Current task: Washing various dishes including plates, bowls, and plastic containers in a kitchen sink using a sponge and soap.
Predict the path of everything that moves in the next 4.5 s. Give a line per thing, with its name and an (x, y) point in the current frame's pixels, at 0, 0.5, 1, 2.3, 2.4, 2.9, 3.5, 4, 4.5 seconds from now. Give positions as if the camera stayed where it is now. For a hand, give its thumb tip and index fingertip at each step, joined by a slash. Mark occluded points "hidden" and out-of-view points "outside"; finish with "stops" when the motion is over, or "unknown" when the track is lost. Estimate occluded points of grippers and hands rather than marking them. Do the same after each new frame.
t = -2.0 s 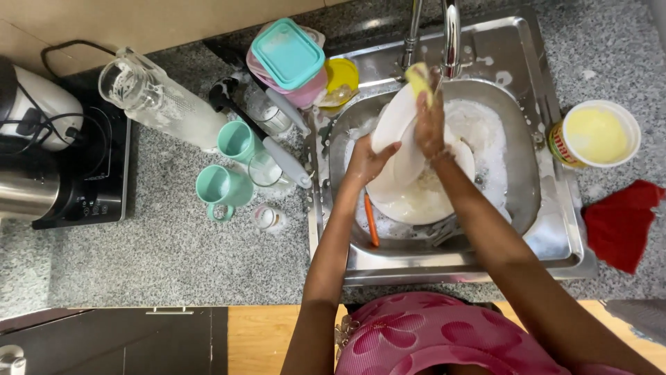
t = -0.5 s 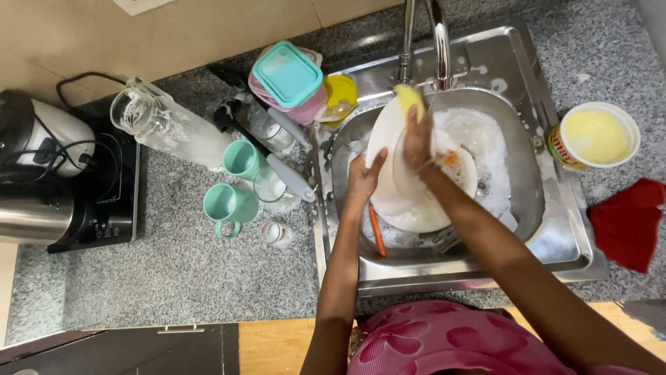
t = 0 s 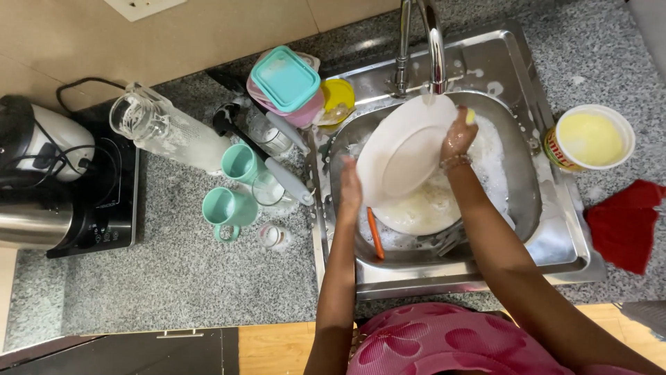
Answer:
large white plate: (406, 149) (440, 168) (435, 173) (504, 79) (509, 74) (529, 60) stops
white oval plate: (420, 202) (420, 202) (420, 202) (420, 202) (420, 202) (420, 202) (420, 202) (430, 188) (432, 191)
yellow sponge: (469, 117) (489, 107) (548, 92) (606, 170) (606, 170) (609, 165) (626, 150) (623, 159) (495, 147)
left hand: (348, 154)/(372, 166) (392, 181)/(396, 182) (364, 175)/(377, 180) (443, 90)/(449, 102) (447, 87)/(453, 101) (467, 71)/(465, 88) (423, 139)/(409, 136) (374, 176)/(370, 166) (383, 166)/(370, 168)
right hand: (458, 99)/(462, 117) (500, 92)/(484, 97) (550, 90)/(554, 91) (598, 187)/(602, 167) (598, 186)/(603, 167) (601, 179)/(609, 162) (631, 147)/(635, 155) (650, 145)/(638, 165) (524, 131)/(500, 132)

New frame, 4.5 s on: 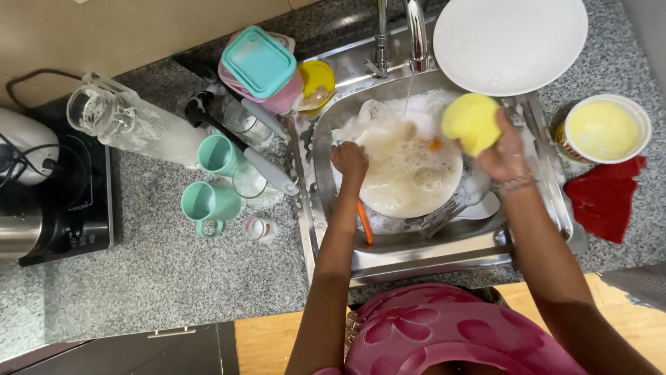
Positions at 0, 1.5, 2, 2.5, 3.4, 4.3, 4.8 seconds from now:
white oval plate: (410, 170) (390, 156) (387, 145) (375, 148) (388, 144) stops
yellow sponge: (470, 122) (435, 138) (392, 103) (359, 158) (385, 83) (398, 129) (611, 92)
left hand: (364, 147)/(350, 150) (355, 127)/(357, 137) (363, 129)/(360, 117) (339, 134)/(338, 125) (362, 148)/(359, 135) (353, 148)/(349, 140) (356, 149)/(352, 142)
right hand: (498, 104)/(476, 106) (447, 126)/(449, 128) (378, 123)/(397, 100) (366, 166)/(364, 149) (380, 74)/(395, 63) (408, 132)/(400, 118) (600, 114)/(609, 97)

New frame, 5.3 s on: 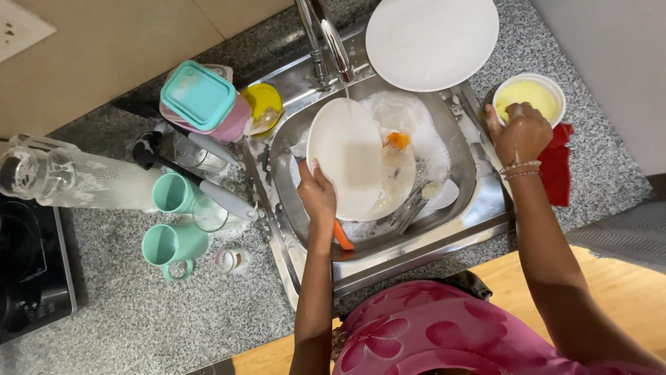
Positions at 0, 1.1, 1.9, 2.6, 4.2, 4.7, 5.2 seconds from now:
yellow sponge: (510, 110) (509, 99) (526, 107) (528, 77) (341, 106) (331, 116) (329, 114)
left hand: (315, 166)/(313, 164) (313, 166)/(310, 164) (309, 169)/(306, 168) (310, 163)/(305, 155) (327, 177)/(318, 167) (317, 166)/(310, 148) (320, 156)/(316, 134)
right hand: (486, 102)/(508, 119) (483, 91)/(504, 103) (510, 113)/(534, 111) (556, 38)/(544, 48) (349, 100)/(347, 86) (344, 108)/(340, 98) (339, 90)/(344, 82)

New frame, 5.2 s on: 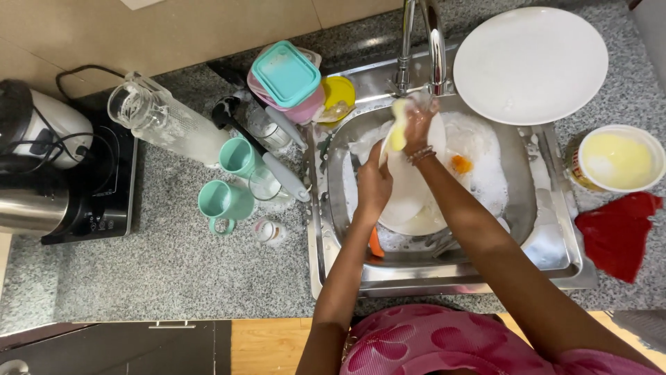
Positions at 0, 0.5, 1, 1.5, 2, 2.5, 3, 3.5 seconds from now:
yellow sponge: (399, 124) (424, 121) (397, 136) (409, 119) (423, 124) (413, 164) (412, 180) (390, 219)
left hand: (383, 162)/(385, 141) (388, 167)/(388, 148) (386, 165)/(386, 144) (391, 165)/(388, 147) (396, 171)/(392, 149) (375, 171)/(369, 153) (373, 167)/(367, 147) (362, 165)/(356, 153)
right hand: (415, 104)/(422, 97) (437, 112)/(428, 108) (420, 111)/(409, 108) (416, 95)/(412, 100) (412, 119)/(440, 103) (404, 174)/(414, 146) (409, 193)/(405, 165) (382, 240)/(381, 198)

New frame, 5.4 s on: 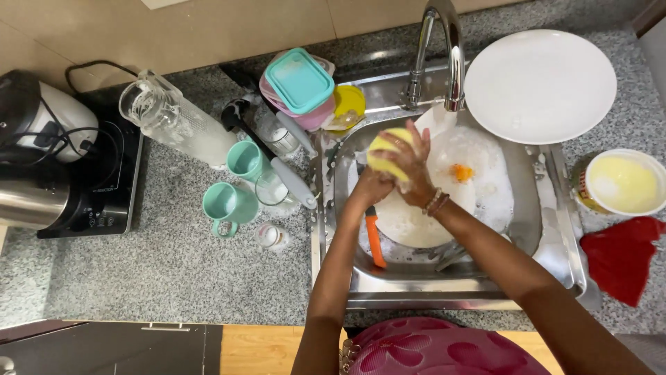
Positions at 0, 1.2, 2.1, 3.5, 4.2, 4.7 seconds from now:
white oval plate: (418, 148) (410, 165) (420, 173) (414, 171) (411, 167) (419, 162)
yellow sponge: (388, 152) (433, 123) (449, 131) (445, 126) (425, 111) (454, 111)
left hand: (401, 183)/(398, 169) (401, 200)/(401, 194) (416, 188)/(415, 178) (414, 185)/(408, 179) (417, 179)/(405, 173) (416, 189)/(406, 184)
right hand: (390, 166)/(385, 146) (424, 133)/(438, 118) (442, 143)/(448, 127) (439, 120)/(445, 123) (419, 121)/(417, 111) (449, 109)/(442, 118)

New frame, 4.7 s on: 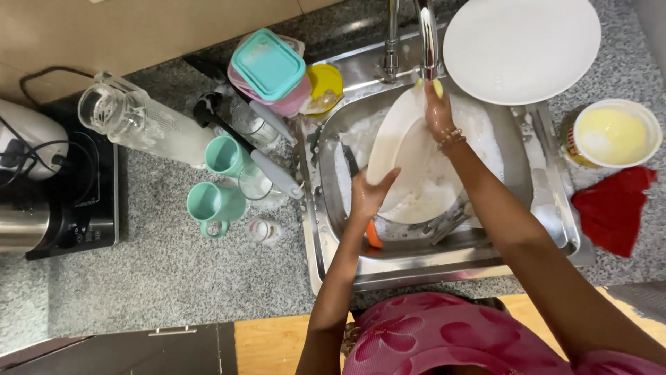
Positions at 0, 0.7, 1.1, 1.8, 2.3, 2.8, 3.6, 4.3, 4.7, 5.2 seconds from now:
white oval plate: (401, 146) (391, 154) (399, 152) (392, 144) (400, 144) (459, 154) (499, 164) (518, 94) (532, 63) (528, 46)
yellow sponge: (433, 87) (379, 135) (418, 88) (415, 113) (427, 108) (454, 180) (515, 233) (511, 159) (513, 126) (515, 110)
left hand: (401, 174)/(390, 170) (391, 167)/(384, 156) (394, 175)/(389, 161) (390, 135)/(389, 134) (395, 130)/(398, 134) (456, 182)/(458, 177) (503, 226)/(519, 203) (459, 188)/(454, 161) (409, 189)/(404, 169) (394, 194)/(394, 183)
right hand: (427, 86)/(422, 95) (378, 141)/(363, 128) (415, 85)/(421, 92) (410, 120)/(425, 108) (419, 114)/(435, 107) (456, 139)/(440, 160) (507, 186)/(495, 182) (537, 119)/(537, 115) (539, 90)/(540, 89) (544, 72)/(547, 78)

